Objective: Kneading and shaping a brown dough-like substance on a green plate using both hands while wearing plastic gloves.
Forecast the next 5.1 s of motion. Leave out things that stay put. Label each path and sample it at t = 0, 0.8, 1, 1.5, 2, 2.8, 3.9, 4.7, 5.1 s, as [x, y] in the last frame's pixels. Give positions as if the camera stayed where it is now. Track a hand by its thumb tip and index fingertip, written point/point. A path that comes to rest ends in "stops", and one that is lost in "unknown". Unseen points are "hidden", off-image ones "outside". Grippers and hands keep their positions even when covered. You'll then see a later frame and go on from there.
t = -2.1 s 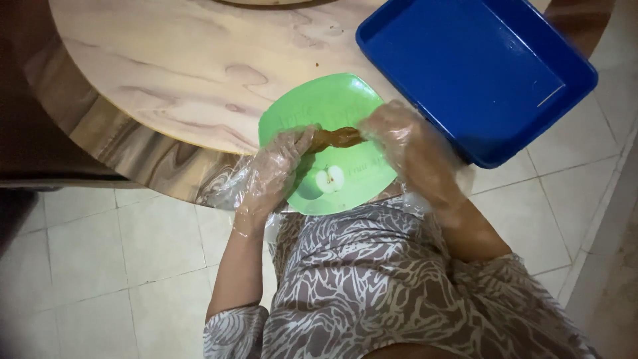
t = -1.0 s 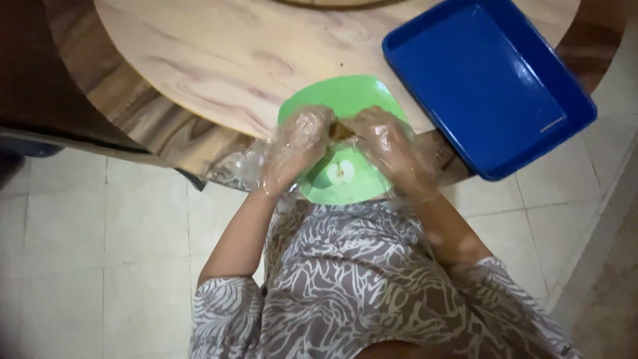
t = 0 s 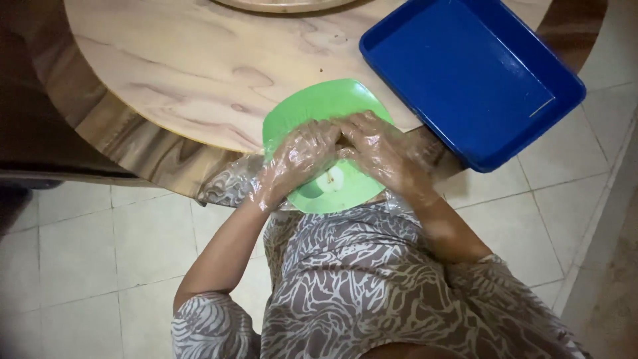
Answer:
brown dough: [341, 143] [324, 137] [326, 136] [331, 145] [331, 141] [332, 140] [337, 143] stops
left hand: [336, 141]/[330, 145] [320, 146]/[325, 127] [323, 147]/[322, 120] [337, 153]/[325, 129] [329, 156]/[324, 139] [322, 148]/[322, 137] [334, 159]/[321, 140] [327, 136]/[327, 135] [331, 143]/[332, 142]
right hand: [347, 152]/[332, 122] [346, 135]/[341, 126] [346, 137]/[343, 123] [340, 160]/[324, 118] [367, 140]/[341, 120] [344, 149]/[325, 122] [399, 111]/[386, 110] [348, 141]/[341, 145] [342, 139]/[344, 144]

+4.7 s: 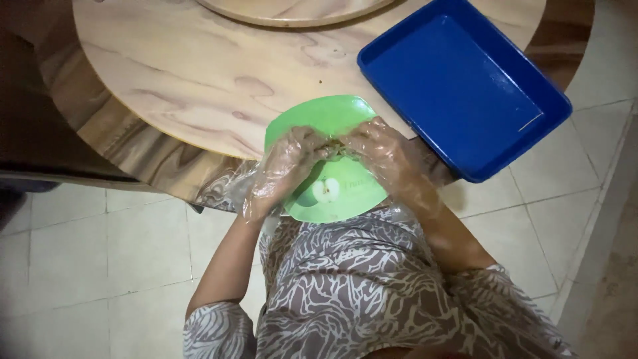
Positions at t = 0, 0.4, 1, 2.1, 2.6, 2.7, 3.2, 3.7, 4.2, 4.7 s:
brown dough: [334, 148] [338, 148] [320, 154] [342, 145] [323, 149] [323, 149] [332, 157] [331, 148] [327, 151] [327, 158]
left hand: [327, 145]/[328, 144] [330, 152]/[332, 151] [309, 156]/[311, 150] [340, 170]/[343, 126] [321, 159]/[312, 160] [326, 159]/[312, 153] [333, 163]/[326, 155] [320, 149]/[320, 145] [320, 173]/[325, 138] [330, 171]/[327, 149]
right hand: [347, 149]/[341, 152] [341, 147]/[344, 152] [319, 156]/[322, 150] [351, 160]/[342, 134] [333, 167]/[337, 147] [332, 171]/[330, 149] [328, 166]/[321, 140] [330, 156]/[330, 141] [330, 161]/[316, 127] [341, 175]/[328, 143]

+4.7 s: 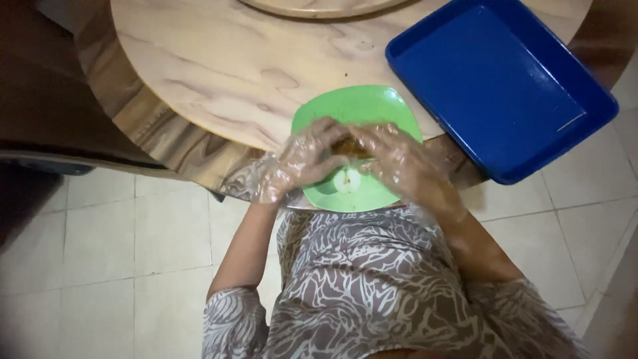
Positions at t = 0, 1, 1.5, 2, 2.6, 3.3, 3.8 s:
brown dough: [348, 148] [333, 150] [347, 145] [345, 145] [347, 141] [358, 139] [356, 143]
left hand: [350, 161]/[349, 138] [334, 141]/[336, 143] [332, 132]/[335, 134] [345, 138]/[339, 137] [345, 135]/[349, 139] [341, 145]/[349, 128] [409, 169]/[421, 152]
right hand: [361, 165]/[350, 132] [346, 165]/[335, 135] [357, 147]/[359, 136] [373, 182]/[353, 139] [394, 147]/[381, 131] [383, 134]/[370, 109] [492, 94]/[520, 39]

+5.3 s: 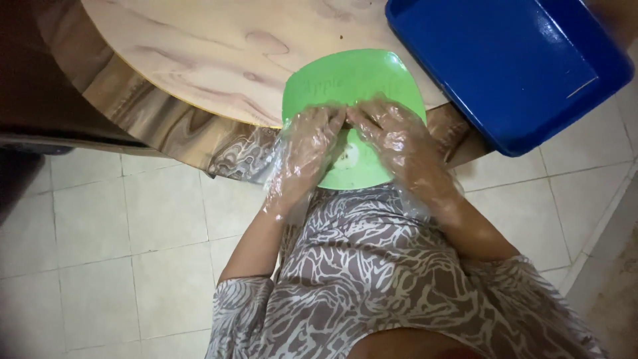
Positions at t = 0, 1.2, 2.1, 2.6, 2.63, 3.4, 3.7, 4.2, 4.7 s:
brown dough: [347, 123] [352, 124] [356, 121] [360, 120] [360, 119] [350, 125] [356, 128] [364, 125] [361, 126]
blue rectangular tray: [508, 48] [508, 48] [484, 31] [517, 39] stops
left hand: [341, 139]/[344, 115] [366, 147]/[359, 112] [330, 131]/[350, 109] [334, 130]/[350, 110] [334, 128]/[350, 109] [354, 132]/[354, 108] [354, 131]/[352, 120] [373, 127]/[362, 114] [359, 143]/[349, 115]
right hand: [361, 135]/[353, 117] [353, 141]/[344, 105] [492, 58]/[520, 27] [443, 92]/[434, 67] [410, 106]/[405, 74] [359, 148]/[350, 119] [367, 125]/[355, 104] [376, 152]/[370, 123] [363, 151]/[355, 111]

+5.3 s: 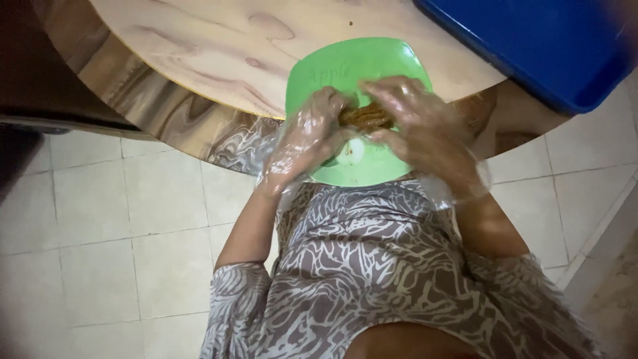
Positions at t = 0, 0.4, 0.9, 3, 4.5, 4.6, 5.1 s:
brown dough: [365, 118] [357, 118] [355, 111] [369, 121] [357, 106] [360, 103] [366, 115]
left hand: [352, 136]/[354, 109] [343, 135]/[354, 107] [344, 123]/[345, 118] [359, 129]/[369, 108] [327, 88]/[329, 97] [351, 105]/[360, 111] [359, 99]/[359, 105]
right hand: [378, 138]/[370, 97] [372, 135]/[355, 99] [365, 126]/[363, 117] [388, 129]/[373, 105] [379, 101]/[374, 91] [371, 119]/[365, 97] [377, 115]/[374, 111]

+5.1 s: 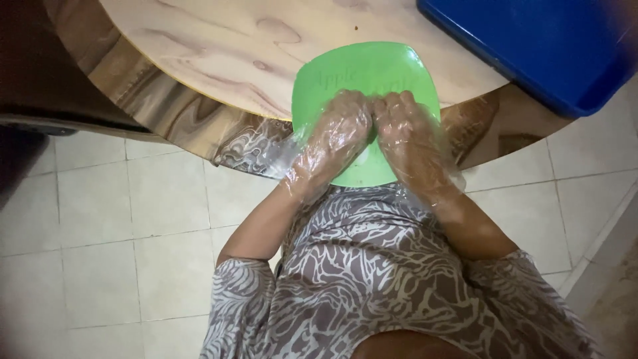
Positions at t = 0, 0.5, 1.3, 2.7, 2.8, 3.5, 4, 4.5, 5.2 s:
left hand: [365, 102]/[365, 108] [362, 105]/[364, 98] [353, 125]/[366, 110] [372, 96]/[368, 108] [364, 113]/[360, 116] [372, 117]/[369, 125] [369, 102]/[363, 113] [359, 107]/[357, 98] [354, 125]/[360, 110]
right hand: [384, 118]/[381, 114] [384, 134]/[375, 102] [379, 125]/[371, 111] [421, 104]/[420, 107] [420, 100]/[420, 108] [387, 119]/[380, 111] [374, 110]/[378, 113] [387, 110]/[381, 89] [385, 140]/[379, 103]

